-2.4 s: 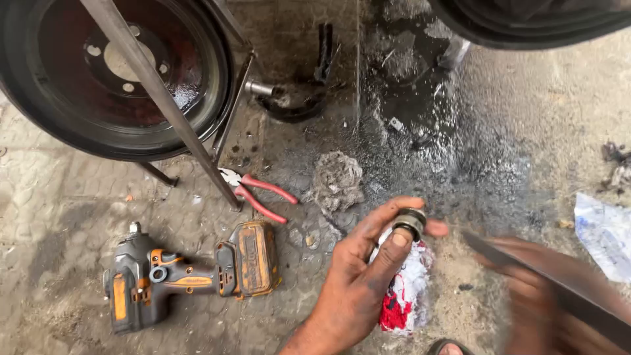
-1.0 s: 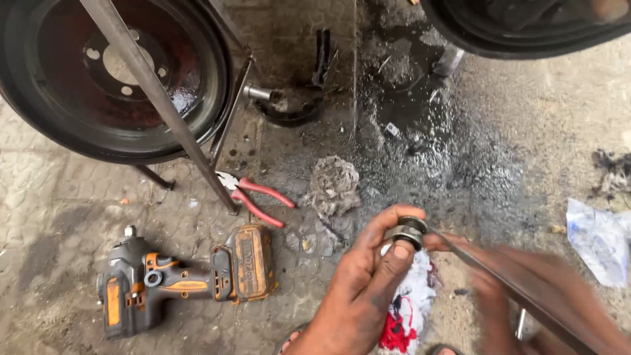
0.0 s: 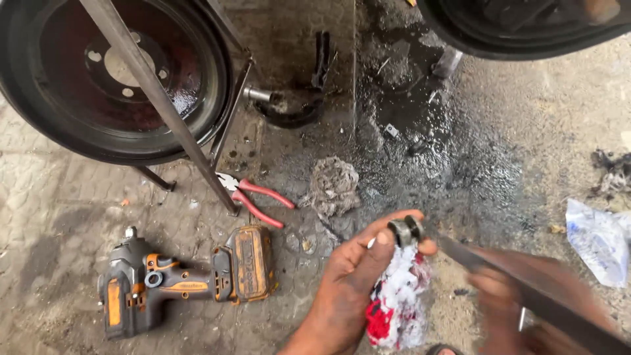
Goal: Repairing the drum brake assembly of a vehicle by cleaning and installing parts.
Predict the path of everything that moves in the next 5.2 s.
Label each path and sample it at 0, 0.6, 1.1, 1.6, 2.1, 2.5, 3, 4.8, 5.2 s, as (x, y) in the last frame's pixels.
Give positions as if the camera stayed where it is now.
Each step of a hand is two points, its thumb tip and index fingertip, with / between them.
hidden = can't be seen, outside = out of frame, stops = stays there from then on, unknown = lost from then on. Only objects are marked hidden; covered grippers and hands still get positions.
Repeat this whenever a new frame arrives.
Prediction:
small metal brake piston: (405, 232) (406, 244) (415, 248) (417, 253) (413, 245) (404, 237) hidden hidden hidden
flat steel saw blade: (532, 297) (530, 265) (525, 256) (521, 255) (539, 252) (514, 262) (502, 323) hidden (457, 286)
red and white cotton rag: (396, 299) (394, 312) (398, 317) (405, 314) (405, 310) (402, 305) (428, 336) (352, 300) (384, 313)
left hand: (387, 233)/(416, 217) (377, 223)/(430, 240) (390, 226)/(433, 245) (391, 220)/(443, 257) (383, 218)/(436, 241) (378, 213)/(429, 230) (457, 293)/(465, 289) (361, 288)/(370, 283) (412, 267)/(422, 267)
right hand: (487, 263)/(498, 258) (487, 254)/(474, 253) (491, 253)/(478, 244) (489, 244)/(495, 233) (515, 245)/(521, 233) (471, 251)/(473, 244) (459, 324)/(467, 301) outside (432, 308)/(424, 267)

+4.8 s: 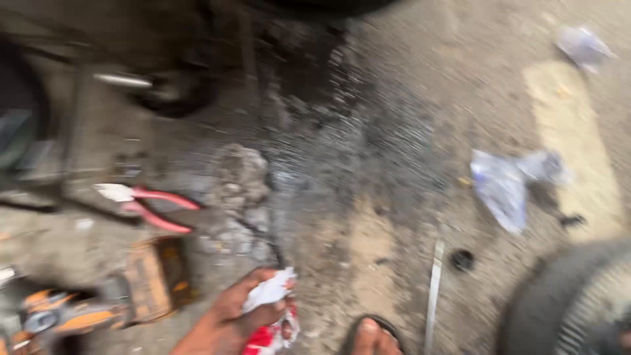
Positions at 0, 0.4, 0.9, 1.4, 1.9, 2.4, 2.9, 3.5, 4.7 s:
small metal brake piston: hidden hidden (281, 284) (287, 295) (276, 309) (284, 295) (282, 286) (286, 289) (300, 297)
flat steel saw blade: hidden (355, 294) (421, 251) (442, 255) (425, 263) (415, 268) (407, 271) hidden (424, 260)
red and white cotton rag: (269, 314) (275, 348) (259, 337) (266, 354) outside outside (271, 354) (269, 348) (273, 332)
left hand: (276, 299)/(289, 288) (297, 291)/(315, 282) (281, 314)/(284, 259) (280, 329)/(296, 273) (275, 329)/(286, 271) (282, 317)/(287, 261) (277, 313)/(282, 260) (285, 317)/(286, 261) (297, 328)/(287, 275)
right hand: (532, 288)/(544, 256) (333, 322)/(322, 278) (408, 245)/(401, 231) (392, 237)/(390, 219) (374, 331)/(360, 296) (408, 299)/(400, 293) (443, 274)/(426, 252) (431, 291)/(425, 267) (421, 256)/(418, 247)

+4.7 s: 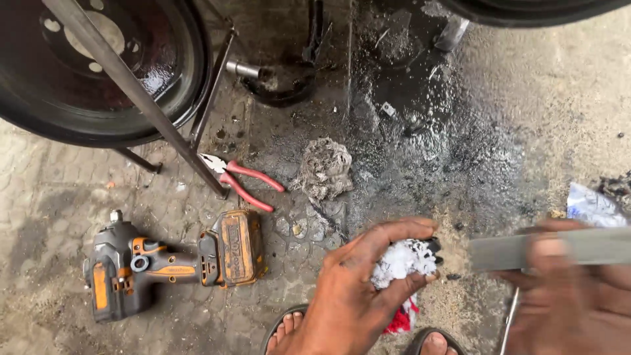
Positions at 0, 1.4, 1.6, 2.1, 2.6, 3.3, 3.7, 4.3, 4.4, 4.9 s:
small metal brake piston: (433, 252) (422, 225) (417, 216) (413, 182) (402, 177) (398, 178) (396, 186) (392, 188) (396, 188) (408, 199)
flat steel saw blade: (557, 248) (462, 234) (518, 256) (512, 188) (548, 163) (550, 192) (541, 218) (505, 208) (538, 219) (521, 193)
red and white cotton rag: (401, 278) (393, 279) (390, 267) (394, 231) (399, 234) (399, 238) (398, 248) (393, 251) (394, 251) (402, 262)
left hand: (425, 280)/(424, 231) (415, 245)/(419, 203) (408, 231)/(414, 189) (405, 181)/(422, 145) (375, 131)/(418, 165) (363, 131)/(408, 169) (363, 131)/(415, 174) (358, 133)/(407, 177) (362, 135)/(408, 180) (368, 142)/(417, 187)
right hand: (556, 243)/(549, 237) (486, 242)/(489, 216) (454, 222)/(460, 207) (455, 179)/(455, 167) (486, 163)/(475, 157) (442, 180)/(462, 161) (512, 212)/(527, 196) (450, 194)/(460, 186) (455, 193)/(467, 182) (490, 193)/(504, 174)

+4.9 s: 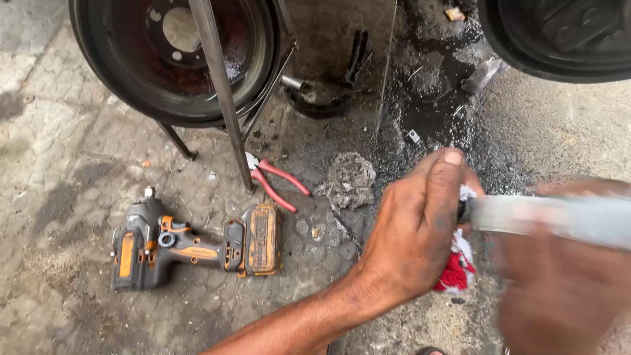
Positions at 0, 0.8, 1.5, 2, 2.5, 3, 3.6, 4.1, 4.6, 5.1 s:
small metal brake piston: (464, 210) (449, 213) (449, 212) (458, 214) (459, 218) (447, 220) (456, 215) (446, 214) (479, 231) (511, 247)
flat steel saw blade: (557, 218) (555, 224) (567, 234) (579, 234) (555, 218) (544, 226) (550, 231) (544, 238) (536, 273) (564, 285)
red and white cotton rag: (455, 262) (441, 263) (444, 261) (449, 260) (451, 264) (441, 263) (450, 266) (439, 264) (427, 251) (357, 199)
left hand: (440, 159)/(469, 203) (432, 160)/(458, 201) (433, 160)/(461, 204) (442, 161)/(466, 204) (437, 167)/(461, 205) (437, 167)/(461, 206) (435, 164)/(462, 205) (437, 161)/(461, 201) (430, 163)/(468, 184) (364, 114)/(390, 127)
right hand: (531, 215)/(542, 201) (498, 206)/(511, 194) (553, 224)/(561, 212) (517, 214)/(535, 208) (537, 229)/(538, 234) (509, 218)/(526, 203) (519, 226)/(527, 217) (518, 232)/(511, 240) (494, 251)/(507, 211) (506, 271)/(542, 230)

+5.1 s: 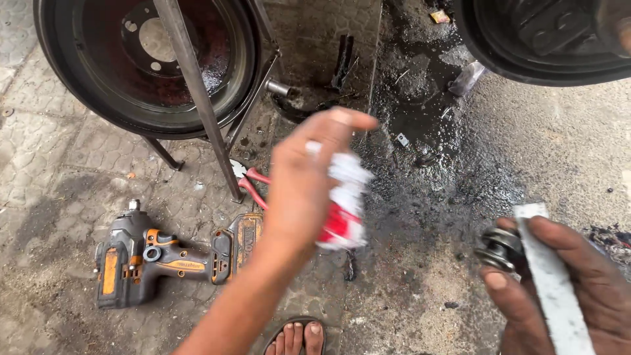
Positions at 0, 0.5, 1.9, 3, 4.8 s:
small metal brake piston: (500, 248) (434, 217) (422, 216) stops
flat steel saw blade: (554, 286) (551, 274) (512, 249) (537, 252) (551, 262)
red and white cotton rag: (342, 205) (416, 286) (406, 283) (411, 283) (404, 284)
left hand: (345, 118)/(373, 129) (425, 189)/(456, 223) (411, 181)/(460, 196) (402, 174)/(439, 224) (401, 173)/(442, 229)
right hand: (496, 273)/(530, 230) (511, 262)/(511, 224) (485, 275)/(480, 244) (517, 231)/(487, 236) (525, 289)/(511, 276)

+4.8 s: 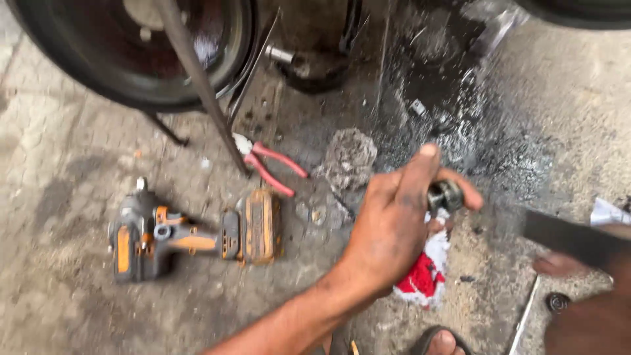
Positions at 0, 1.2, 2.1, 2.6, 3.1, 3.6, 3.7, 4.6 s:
small metal brake piston: (445, 196) (440, 214) (447, 216) (439, 223) (438, 220) (431, 224) (443, 217) (441, 220)
flat steel saw blade: (577, 240) (541, 230) (555, 248) (536, 240) (540, 254) (566, 264) (549, 241) (560, 256)
red and white cotton rag: (424, 270) (422, 287) (428, 289) (418, 299) (415, 291) (408, 291) (419, 288) (415, 287)
left hand: (421, 151)/(466, 211) (420, 170)/(460, 228) (424, 170)/(466, 227) (422, 175)/(462, 233) (425, 171)/(464, 232) (421, 172)/(459, 227) stops
right hand: (547, 267)/(531, 254) (554, 264)/(537, 265) (544, 276)/(535, 265) (542, 274)/(532, 283) (511, 236)/(485, 240) (563, 264)/(545, 261) (556, 265)/(542, 263) (541, 257)/(537, 259)

